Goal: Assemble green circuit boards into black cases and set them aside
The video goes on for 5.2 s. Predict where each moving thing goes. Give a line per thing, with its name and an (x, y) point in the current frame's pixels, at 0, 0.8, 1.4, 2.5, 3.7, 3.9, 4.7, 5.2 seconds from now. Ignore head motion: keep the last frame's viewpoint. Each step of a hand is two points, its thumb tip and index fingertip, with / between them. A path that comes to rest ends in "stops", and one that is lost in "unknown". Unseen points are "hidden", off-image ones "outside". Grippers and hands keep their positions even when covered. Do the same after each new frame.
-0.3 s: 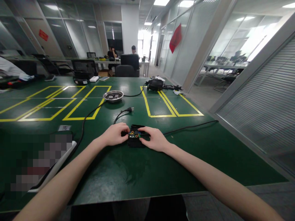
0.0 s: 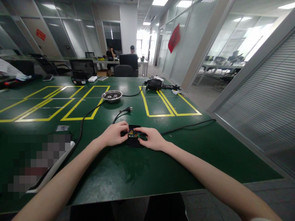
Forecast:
black plastic case lid: (134, 127) (134, 127) (134, 127) (134, 127) (135, 128) (136, 130) (138, 136) (138, 137)
left hand: (127, 134)/(127, 135) (128, 133)/(128, 134) (126, 138)/(126, 138) (129, 138)/(127, 140) (129, 130)/(133, 125) (129, 132)/(135, 128) (134, 143)/(133, 138) (134, 142)/(133, 139)
right hand: (139, 139)/(132, 131) (143, 129)/(144, 131) (143, 137)/(142, 137) (145, 141)/(144, 139) (144, 132)/(141, 127) (142, 132)/(138, 127) (143, 140)/(141, 135) (143, 144)/(139, 136)

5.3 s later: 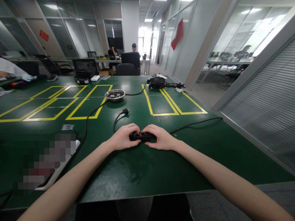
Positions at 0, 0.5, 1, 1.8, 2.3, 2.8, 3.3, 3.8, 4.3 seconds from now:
black plastic case base: (142, 140) (143, 138) (143, 139) (143, 139) (142, 139) (145, 142) (166, 112) (190, 110) (188, 111)
black plastic case lid: (142, 136) (143, 134) (143, 135) (143, 136) (142, 136) (145, 139) (166, 109) (190, 108) (188, 109)
left hand: (139, 140)/(138, 137) (141, 140)/(140, 136) (142, 137)/(137, 137) (143, 142)/(135, 142) (144, 143)/(136, 142) (144, 142)/(135, 142) (139, 133)/(140, 132) (138, 135)/(138, 137) (139, 135)/(139, 137)
right hand: (146, 143)/(141, 135) (144, 140)/(141, 134) (144, 142)/(139, 132) (144, 141)/(142, 137) (144, 139)/(141, 136) (144, 147)/(137, 135) (164, 114)/(163, 106) (186, 111)/(189, 106) (185, 112)/(189, 108)

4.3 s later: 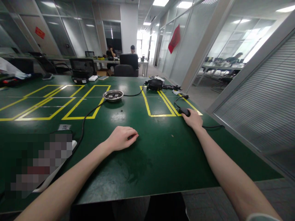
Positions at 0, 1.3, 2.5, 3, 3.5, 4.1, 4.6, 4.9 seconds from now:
green circuit board with power cord: hidden (188, 113) (142, 137) (140, 139) (140, 141) (140, 139) (137, 139) (136, 138)
black plastic case base: (184, 113) (184, 114) (140, 145) (142, 151) (139, 147) stops
black plastic case lid: (184, 111) (182, 112) (140, 131) (140, 131) (137, 130) stops
left hand: (137, 136)/(137, 138) (136, 135)/(136, 138) (138, 149)/(141, 137) (140, 156)/(142, 138) (141, 147)/(137, 138) (140, 144)/(137, 137) (136, 142)/(138, 138) (130, 139)/(131, 136)
right hand: (182, 114)/(185, 109) (184, 114)/(187, 112) (142, 143)/(143, 137) (140, 142)/(140, 138) (141, 143)/(139, 139) (145, 140)/(142, 138) (141, 137)/(139, 138) (141, 138)/(139, 138)

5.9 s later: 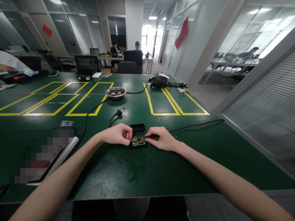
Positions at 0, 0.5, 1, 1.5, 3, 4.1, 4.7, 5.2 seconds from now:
black plastic case base: (139, 146) (138, 147) (138, 146) (138, 146) (138, 145) (140, 144) (142, 146) (141, 155)
black plastic case lid: (137, 128) (137, 128) (137, 128) (137, 128) (139, 134) (140, 140) (141, 143) (140, 151)
left hand: (129, 144)/(129, 142) (131, 146)/(129, 145) (132, 144)/(127, 145) (132, 143)/(126, 142) (136, 133)/(136, 134) (136, 143)/(137, 139) (141, 150)/(133, 144) (139, 164)/(126, 152)
right hand: (145, 139)/(147, 140) (147, 143)/(150, 145) (144, 147)/(148, 144) (145, 145)/(147, 144) (145, 135)/(140, 132) (143, 143)/(140, 138) (142, 149)/(140, 141) (140, 156)/(141, 153)

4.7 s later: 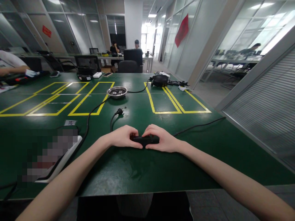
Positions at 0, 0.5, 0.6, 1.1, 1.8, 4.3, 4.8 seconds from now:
black plastic case base: (144, 144) (143, 152) (144, 158) (144, 152) (162, 112) hidden (145, 143)
black plastic case lid: (144, 140) (144, 149) (144, 154) (144, 147) (162, 109) hidden (140, 134)
left hand: (143, 148)/(135, 142) (142, 161)/(129, 150) (141, 165)/(130, 153) (146, 152)/(133, 150) (140, 125)/(141, 118) (137, 131)/(138, 132) (145, 146)/(142, 137)
right hand: (145, 147)/(142, 139) (143, 154)/(143, 151) (143, 157)/(144, 154) (143, 146)/(144, 144) (161, 114)/(160, 107) unknown

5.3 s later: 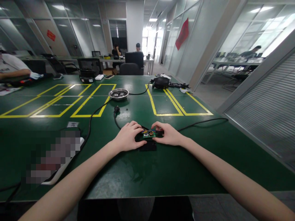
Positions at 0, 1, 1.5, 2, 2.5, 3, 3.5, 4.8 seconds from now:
green circuit board with power cord: (149, 134) (144, 129) (143, 130) (143, 129) (145, 135) (144, 132) (143, 130) (142, 134)
black plastic case base: (147, 147) (145, 138) (145, 138) (145, 138) (145, 138) (144, 135) (143, 134) (143, 137)
left hand: (145, 142)/(144, 134) (140, 132)/(143, 128) (134, 130)/(137, 130) (134, 128)/(137, 128) (135, 135)/(137, 137) (135, 133)/(136, 134) (134, 131)/(136, 131) (134, 127)/(133, 130)
right hand: (153, 138)/(152, 132) (147, 133)/(145, 129) (149, 133)/(143, 126) (154, 128)/(153, 129) (154, 132)/(150, 133) (153, 130)/(148, 130) (152, 128)/(148, 128) (149, 128)/(147, 129)

